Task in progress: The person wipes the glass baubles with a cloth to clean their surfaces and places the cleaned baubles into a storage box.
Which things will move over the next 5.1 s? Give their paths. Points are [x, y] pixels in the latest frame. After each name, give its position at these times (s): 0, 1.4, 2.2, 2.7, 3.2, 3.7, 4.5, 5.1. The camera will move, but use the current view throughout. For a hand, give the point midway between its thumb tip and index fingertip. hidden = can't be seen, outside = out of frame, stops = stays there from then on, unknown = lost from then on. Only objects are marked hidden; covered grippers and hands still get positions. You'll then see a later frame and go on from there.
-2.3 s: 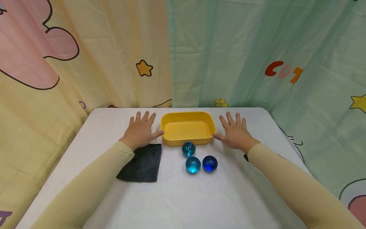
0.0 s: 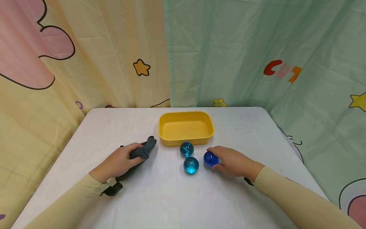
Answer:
dark gray cloth: [140, 155] [179, 150] [178, 151] [177, 148] [177, 149] [176, 149] stops
dark blue glass bauble: [211, 159] [189, 141] [186, 142] [184, 141] stops
left hand: [144, 155] [178, 139] [178, 141] [177, 140] [177, 141] [177, 140] stops
right hand: [209, 161] [187, 144] [186, 142] stops

